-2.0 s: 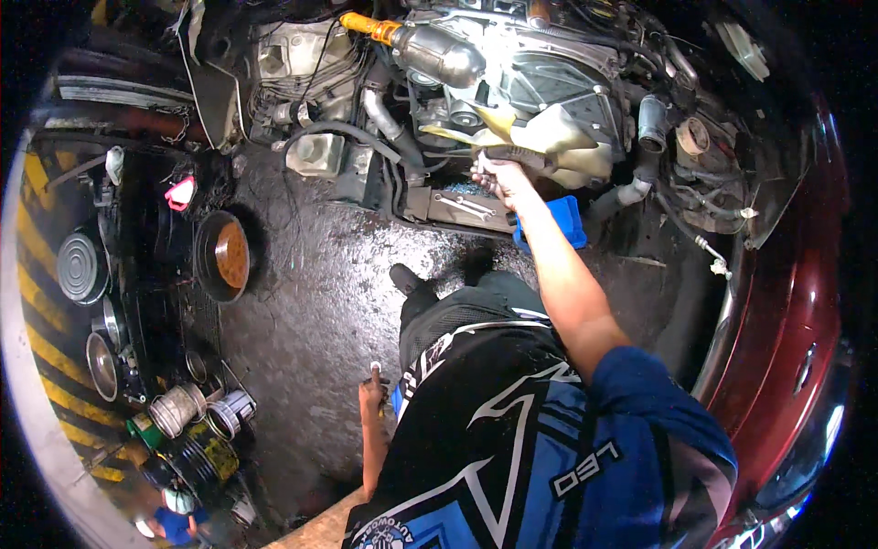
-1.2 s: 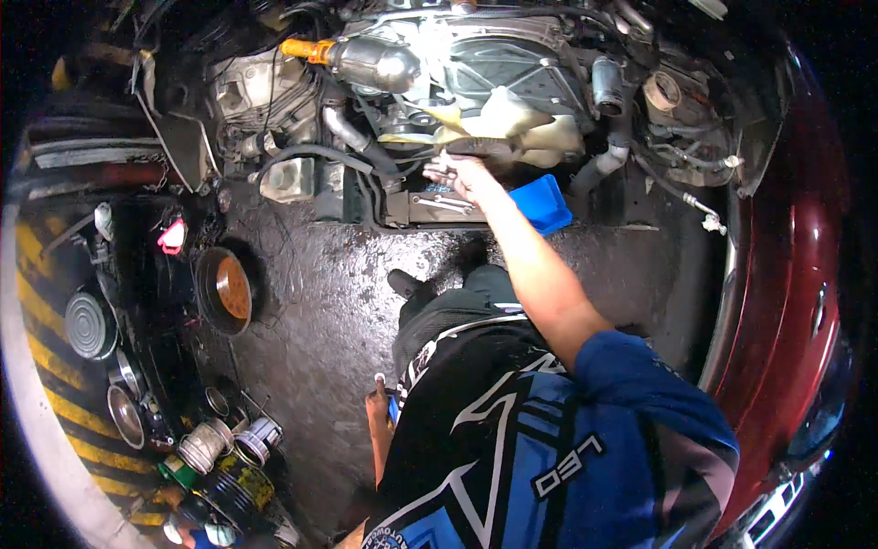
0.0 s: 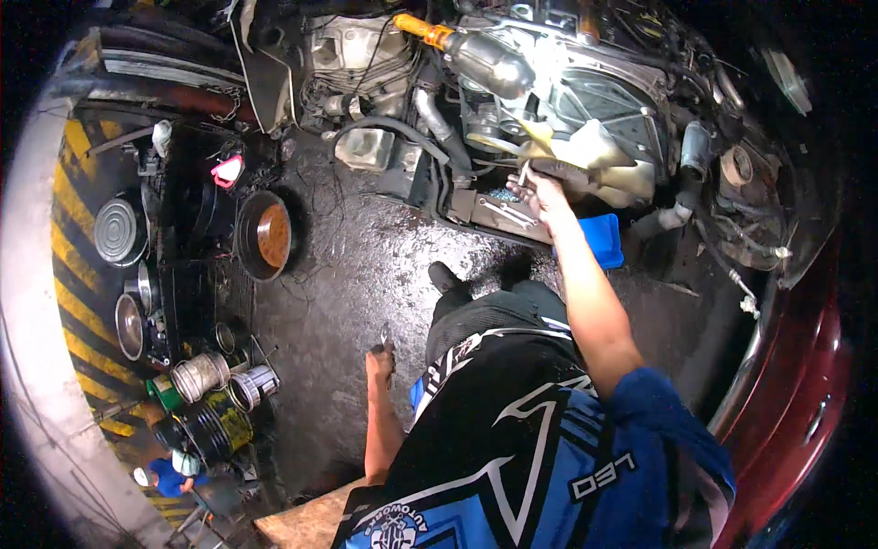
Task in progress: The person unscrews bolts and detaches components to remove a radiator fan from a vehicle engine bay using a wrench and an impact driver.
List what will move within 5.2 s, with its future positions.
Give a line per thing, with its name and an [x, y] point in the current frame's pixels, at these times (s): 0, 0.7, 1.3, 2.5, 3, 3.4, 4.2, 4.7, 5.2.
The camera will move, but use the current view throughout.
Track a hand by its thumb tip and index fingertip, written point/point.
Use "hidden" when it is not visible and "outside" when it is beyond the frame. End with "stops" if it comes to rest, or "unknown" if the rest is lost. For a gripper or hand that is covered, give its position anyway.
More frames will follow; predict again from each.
ratchet wrench with yellow and black handle: [386, 344] [395, 192] [393, 165] [389, 171] stops
small silver wrench: [524, 174] [521, 176] [525, 181] [509, 174] [515, 171] [509, 168] stops
left hand: [392, 339]/[392, 353] [398, 208]/[389, 208] [405, 185]/[387, 157] [515, 165]/[512, 175] [519, 167]/[516, 178] [511, 164]/[509, 175] [509, 159]/[508, 174] [512, 162]/[509, 179] [513, 164]/[507, 182]
right hand: [527, 164]/[518, 168] [523, 174]/[517, 173] [524, 182]/[526, 182] [507, 177]/[501, 172] [513, 185]/[512, 182] [510, 180]/[510, 180] [505, 179]/[509, 182] [506, 178]/[497, 181] [507, 184]/[512, 184]

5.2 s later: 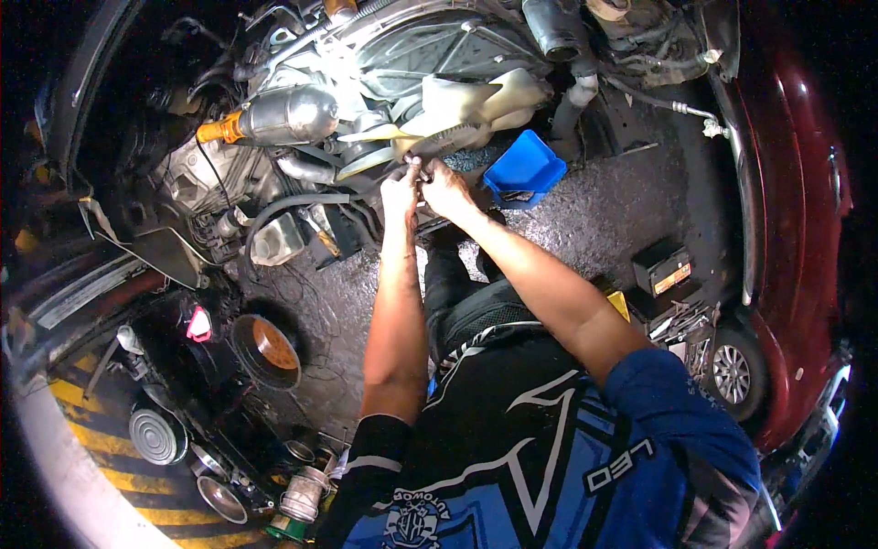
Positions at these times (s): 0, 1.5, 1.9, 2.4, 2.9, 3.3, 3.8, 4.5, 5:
small silver wrench: [414, 165] [472, 157] [487, 146] [478, 140] [476, 138] [471, 142] [477, 145] [465, 147] [473, 145]
left hand: [416, 158]/[422, 177] [408, 196]/[415, 188] [418, 216]/[423, 214] [411, 232]/[416, 229] [404, 238]/[408, 234] [373, 264]/[377, 267] [382, 347]/[385, 347] [381, 361]/[384, 360] [385, 347]/[387, 345]
right hand: [424, 177]/[430, 172] [477, 167]/[471, 172] [486, 139]/[477, 144] [484, 133]/[480, 142] [480, 139]/[472, 140] [478, 143]/[469, 144] [485, 148]/[479, 145] [472, 144]/[464, 149] [483, 143]/[477, 142]

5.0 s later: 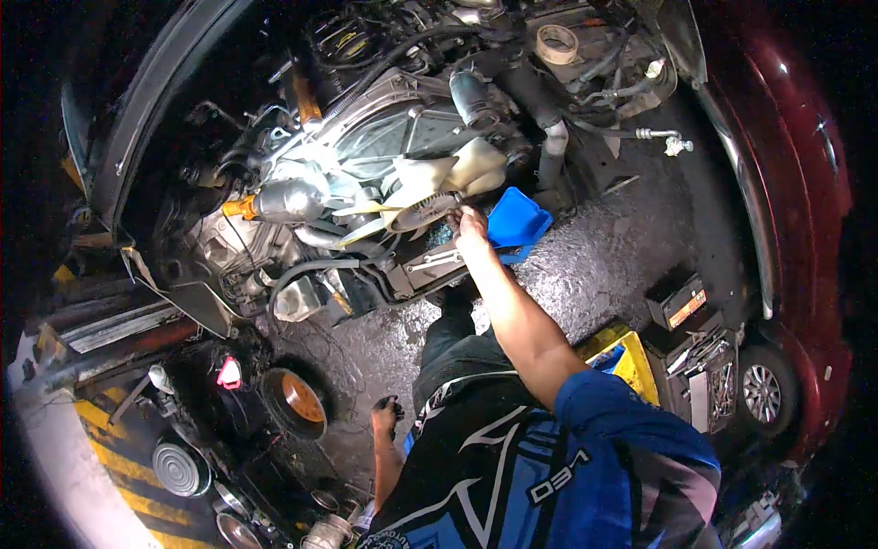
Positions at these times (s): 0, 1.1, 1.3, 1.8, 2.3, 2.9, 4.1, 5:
left hand: [393, 396]/[396, 395] [397, 395]/[400, 393] [396, 394]/[398, 392] [395, 391]/[397, 391] [397, 391]/[400, 390] [396, 388]/[399, 387] [396, 290]/[401, 285] [406, 277]/[411, 274]

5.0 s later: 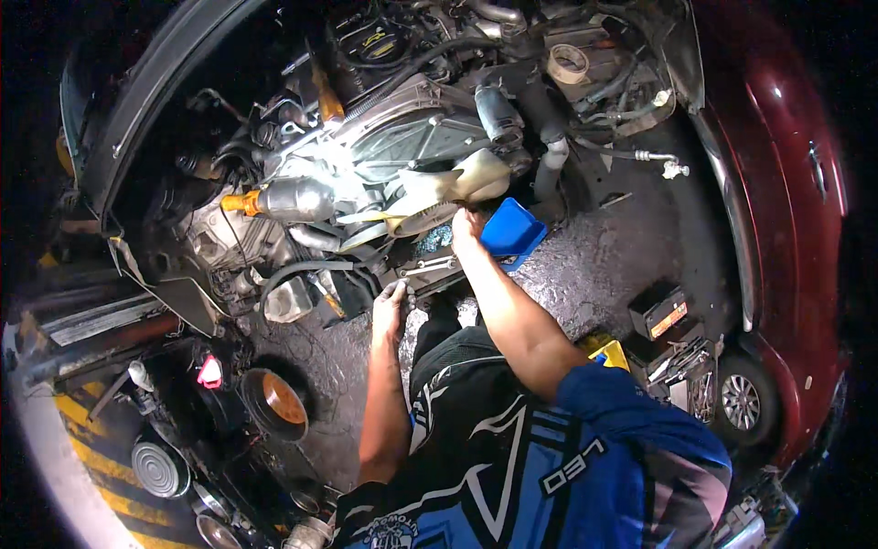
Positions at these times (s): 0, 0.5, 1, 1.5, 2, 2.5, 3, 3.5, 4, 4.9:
small silver wrench: [458, 208] [459, 211] [439, 239] [415, 272] [422, 244] [430, 215] [420, 190] [422, 209] [429, 222] [436, 215]
left hand: [403, 283]/[408, 281] [400, 287]/[404, 284] [399, 301]/[402, 296] [395, 263]/[420, 261] [370, 265]/[380, 262] [359, 264]/[363, 270] [345, 276]/[348, 279] [352, 281]/[353, 285] [353, 281]/[354, 283] [370, 286]/[367, 293]
right hand: [468, 208]/[461, 211] [460, 211]/[457, 212] [462, 205]/[455, 209] [411, 285]/[418, 280] [418, 255]/[413, 257] [431, 218]/[426, 218] [427, 182]/[417, 186] [428, 209]/[428, 210] [434, 229]/[433, 224] [436, 218]/[438, 213]

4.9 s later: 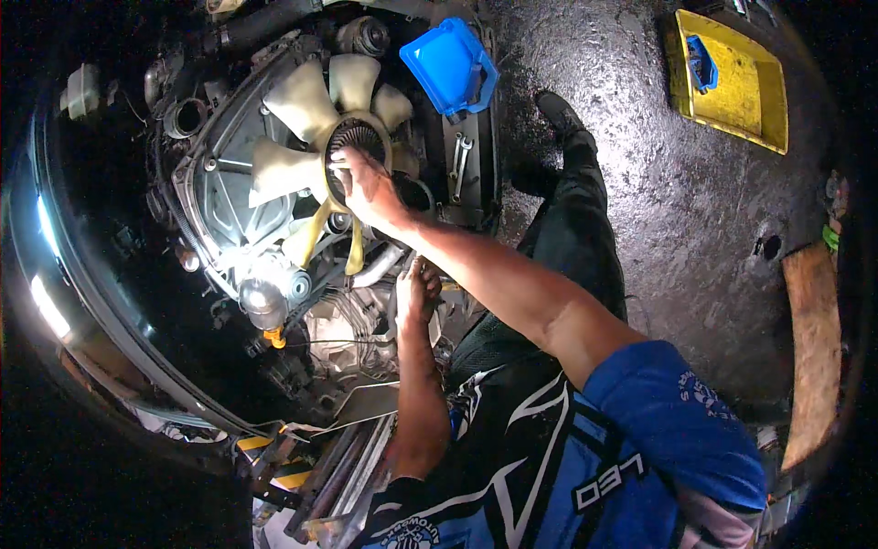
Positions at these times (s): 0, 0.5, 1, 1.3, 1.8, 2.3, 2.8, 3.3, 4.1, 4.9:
small silver wrench: [338, 165] [345, 159] [349, 163] [345, 163] [356, 150] stops
left hand: [422, 254]/[428, 262] [402, 235]/[411, 239] [373, 196]/[385, 206] [368, 168]/[379, 162] [372, 154]/[389, 146] [363, 150]/[377, 139] [361, 158]/[366, 143] [370, 154]/[376, 136] [359, 144]/[371, 129] [367, 154]/[375, 141]
right hand: [337, 167]/[341, 159] [340, 168]/[356, 157] [342, 164]/[351, 157] [341, 167]/[354, 157] [344, 155]/[364, 159] [340, 160]/[358, 154] [337, 154]/[355, 152] [336, 162]/[356, 154] [333, 158]/[352, 153] [346, 161]/[364, 153]

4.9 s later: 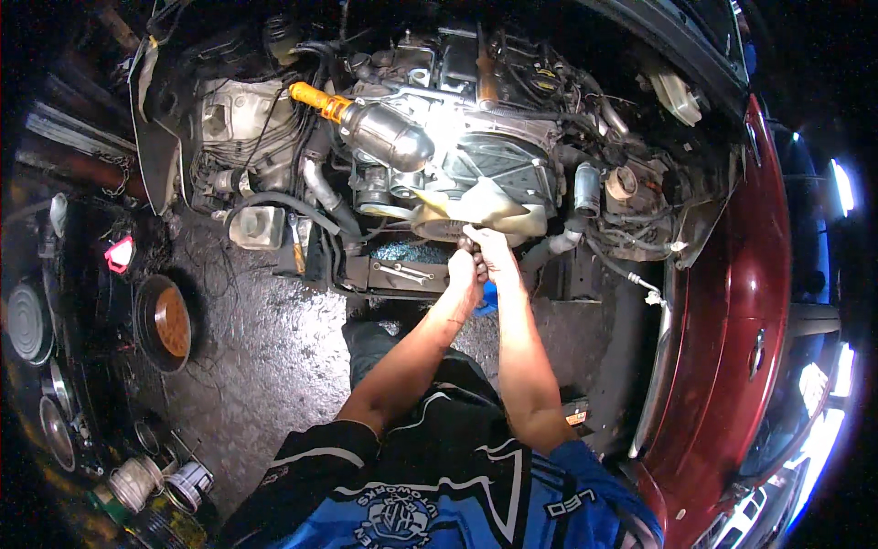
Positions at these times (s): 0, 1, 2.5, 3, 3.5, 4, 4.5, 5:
small silver wrench: [471, 233] [477, 236] [469, 248] [440, 275] [444, 254] [444, 231] [428, 226] [437, 234]
left hand: [464, 237]/[475, 251] [483, 244]/[490, 253] [451, 260]/[443, 265] [423, 258]/[425, 272] [393, 258]/[394, 268] [411, 208]/[400, 205] [407, 205]/[399, 189] [390, 213]/[379, 187]
right hand: [469, 227]/[469, 240] [481, 226]/[476, 239] [473, 244]/[469, 242] [441, 274]/[442, 273] [449, 253]/[443, 249] [446, 235]/[443, 230] [429, 231]/[432, 228] [434, 235]/[429, 232]

